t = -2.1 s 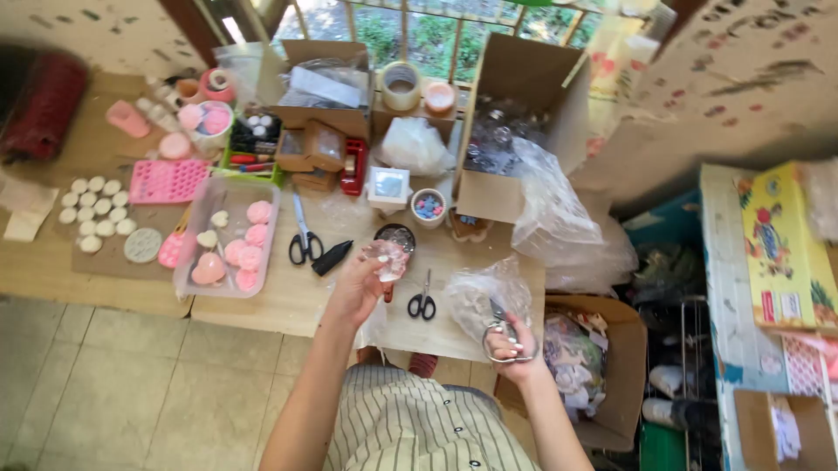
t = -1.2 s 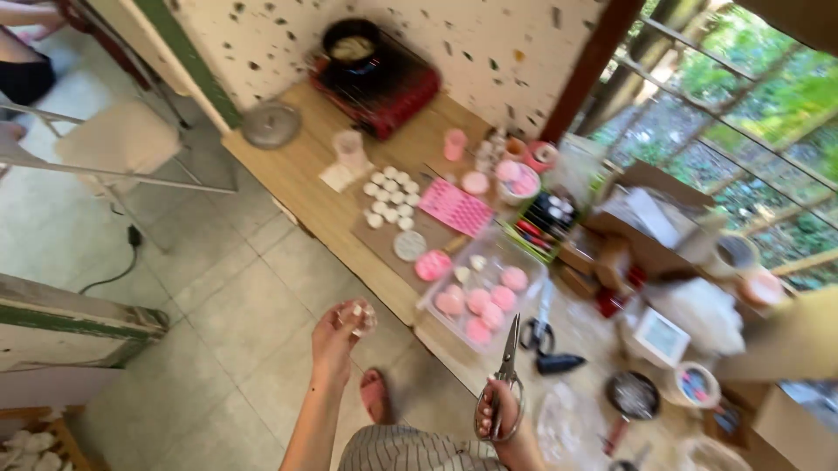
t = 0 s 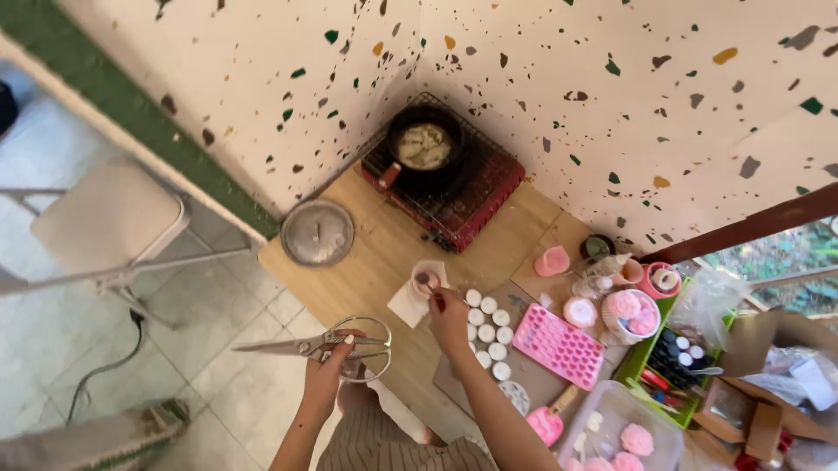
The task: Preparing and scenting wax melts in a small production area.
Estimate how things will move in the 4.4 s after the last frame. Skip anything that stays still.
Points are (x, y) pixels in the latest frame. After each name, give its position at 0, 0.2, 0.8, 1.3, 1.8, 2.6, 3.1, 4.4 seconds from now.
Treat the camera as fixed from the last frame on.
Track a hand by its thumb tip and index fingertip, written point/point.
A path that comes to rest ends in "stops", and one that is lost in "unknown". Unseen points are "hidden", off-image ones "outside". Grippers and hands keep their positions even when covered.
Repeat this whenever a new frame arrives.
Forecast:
large silver scissors: (330, 345) (323, 284) (313, 245) (319, 243) (321, 248) (322, 254) (320, 252) (307, 248)
metal spoon: (428, 285) (432, 284) (403, 154) (402, 150) (397, 142) (422, 155) (424, 142) (447, 169)
left hand: (348, 341)/(360, 336) (342, 285)/(351, 285) (332, 250)/(339, 254) (336, 249)/(343, 253) (337, 254)/(343, 260) (339, 262)/(344, 268) (335, 262)/(342, 265) (321, 258)/(326, 265)
right hand: (432, 297)/(435, 288) (447, 273)/(450, 268) (407, 167)/(408, 158) (405, 169)/(406, 159) (398, 163)/(394, 147) (439, 158)/(436, 158) (431, 154)/(431, 149) (459, 205)/(459, 199)

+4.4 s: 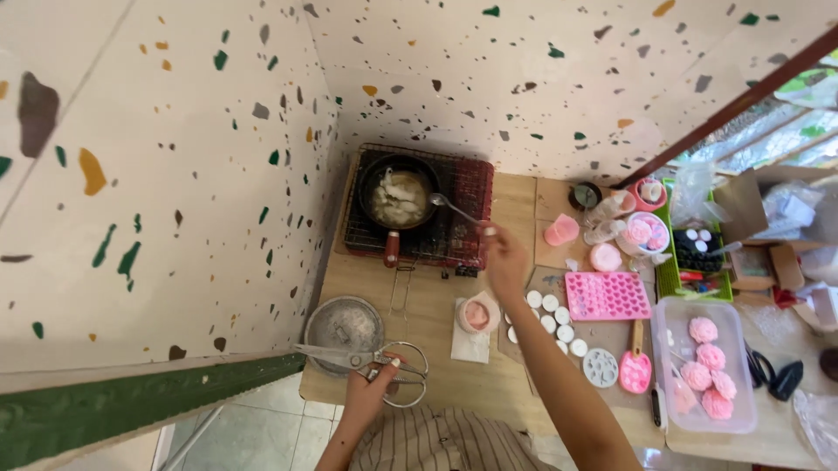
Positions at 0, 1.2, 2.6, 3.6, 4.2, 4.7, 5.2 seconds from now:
large silver scissors: (373, 362) outside outside outside outside outside outside
chunk of clear gel wax: hidden outside (805, 382) (800, 382) (806, 380) (795, 378) (799, 383)
left hand: (394, 363)/(402, 365) outside (814, 379)/(800, 368) (804, 369)/(796, 367) (814, 369)/(801, 360) (800, 365)/(792, 361) (807, 374)/(798, 371)
right hand: (489, 235)/(482, 228) outside outside outside outside outside outside

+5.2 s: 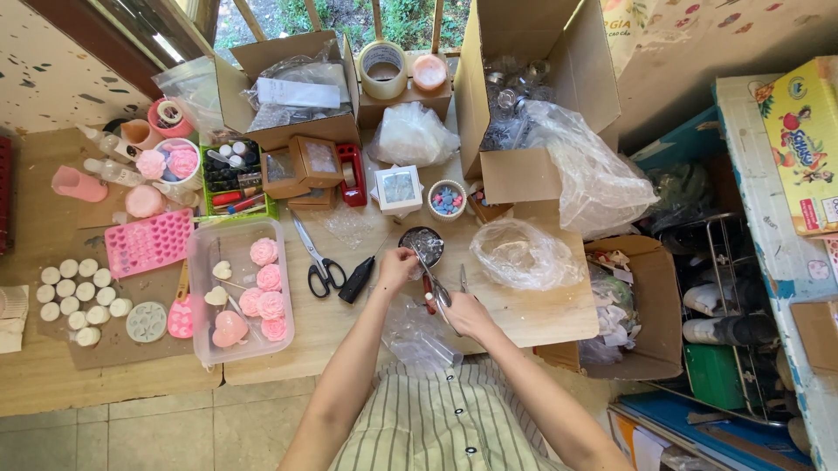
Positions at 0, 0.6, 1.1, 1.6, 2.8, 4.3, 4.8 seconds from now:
left hand: (417, 257)/(417, 256) (399, 250)/(404, 243) (405, 251)/(409, 245) (409, 257)/(409, 254) (408, 256)/(412, 259) (405, 261)/(410, 248) (411, 262)/(410, 257)
right hand: (427, 297)/(441, 310) (439, 291)/(459, 318) (431, 305)/(450, 304) (415, 301)/(438, 314) (425, 302)/(439, 309) (428, 308)/(450, 305) (422, 308)/(442, 316)

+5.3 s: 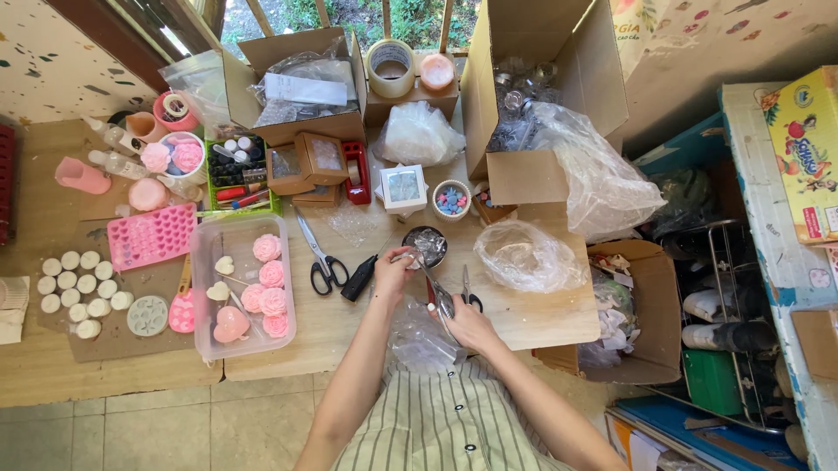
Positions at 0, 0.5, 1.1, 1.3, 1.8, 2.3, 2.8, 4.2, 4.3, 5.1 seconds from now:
right hand: (429, 308)/(452, 305) (422, 302)/(437, 310) (432, 303)/(456, 298) (431, 310)/(459, 299) (437, 298)/(442, 315) (430, 308)/(451, 307) (437, 295)/(447, 316) (439, 295)/(438, 313) stops

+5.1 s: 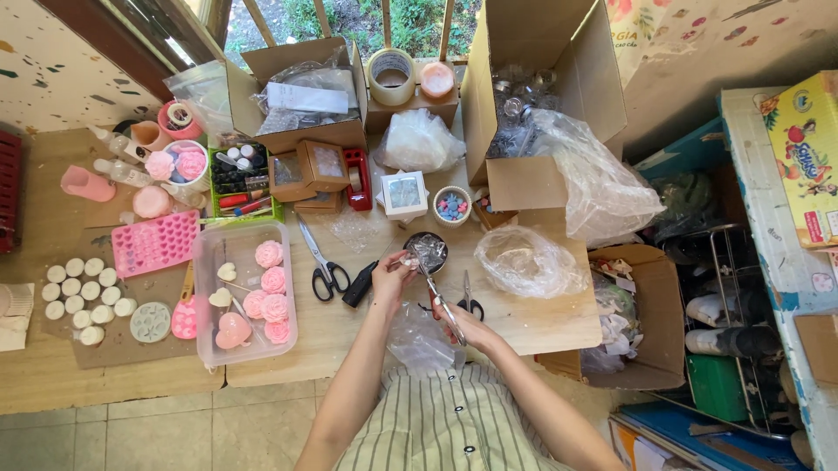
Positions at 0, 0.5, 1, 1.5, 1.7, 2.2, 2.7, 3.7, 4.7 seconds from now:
chunk of clear gel wax: (410, 263) (412, 271) (411, 268) (415, 270) (413, 271) (415, 266) (413, 259) (405, 264) (402, 244)
left hand: (409, 263)/(406, 251) (415, 274)/(414, 262) (413, 266)/(414, 259) (416, 270)/(418, 262) (411, 261)/(412, 257) (418, 265)/(417, 259) (408, 258)/(412, 250) (402, 264)/(402, 254) (404, 240)/(404, 234)

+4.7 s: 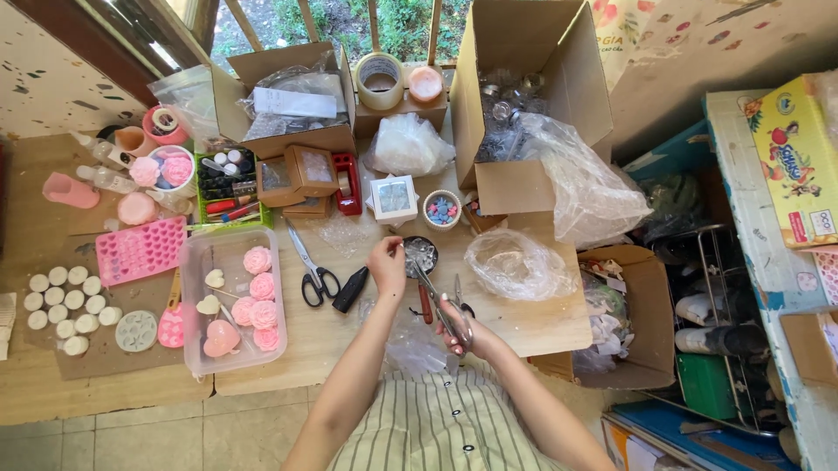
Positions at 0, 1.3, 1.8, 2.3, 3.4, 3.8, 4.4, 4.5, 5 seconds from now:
large silver scissors: (443, 307) (474, 316) (479, 311) (482, 316) (482, 316) (482, 316) (470, 302) (467, 301) (399, 300)
small pan with wooden handle: (418, 256) (418, 256) (418, 256) (418, 256) (418, 256) (418, 256) (366, 302) (335, 346) outside
flat clear plastic bag: (414, 344) (414, 344) (414, 344) (414, 344) (546, 317) (547, 315) (545, 308) stops
left hand: (398, 245)/(398, 239) (401, 250)/(403, 245) (476, 422)/(482, 408) (456, 353)/(442, 306) (525, 343)/(513, 335) (407, 328)/(401, 322) (393, 340)/(394, 336) (386, 381)/(377, 366) (259, 462)/(242, 442)
right hand: (444, 297)/(443, 334) (470, 330)/(487, 336) (480, 312)/(495, 312) (485, 299)/(516, 252) (573, 314)/(565, 313) (603, 312)/(601, 314) (465, 321)/(483, 318) (466, 319)/(479, 315) (409, 311)/(428, 307)

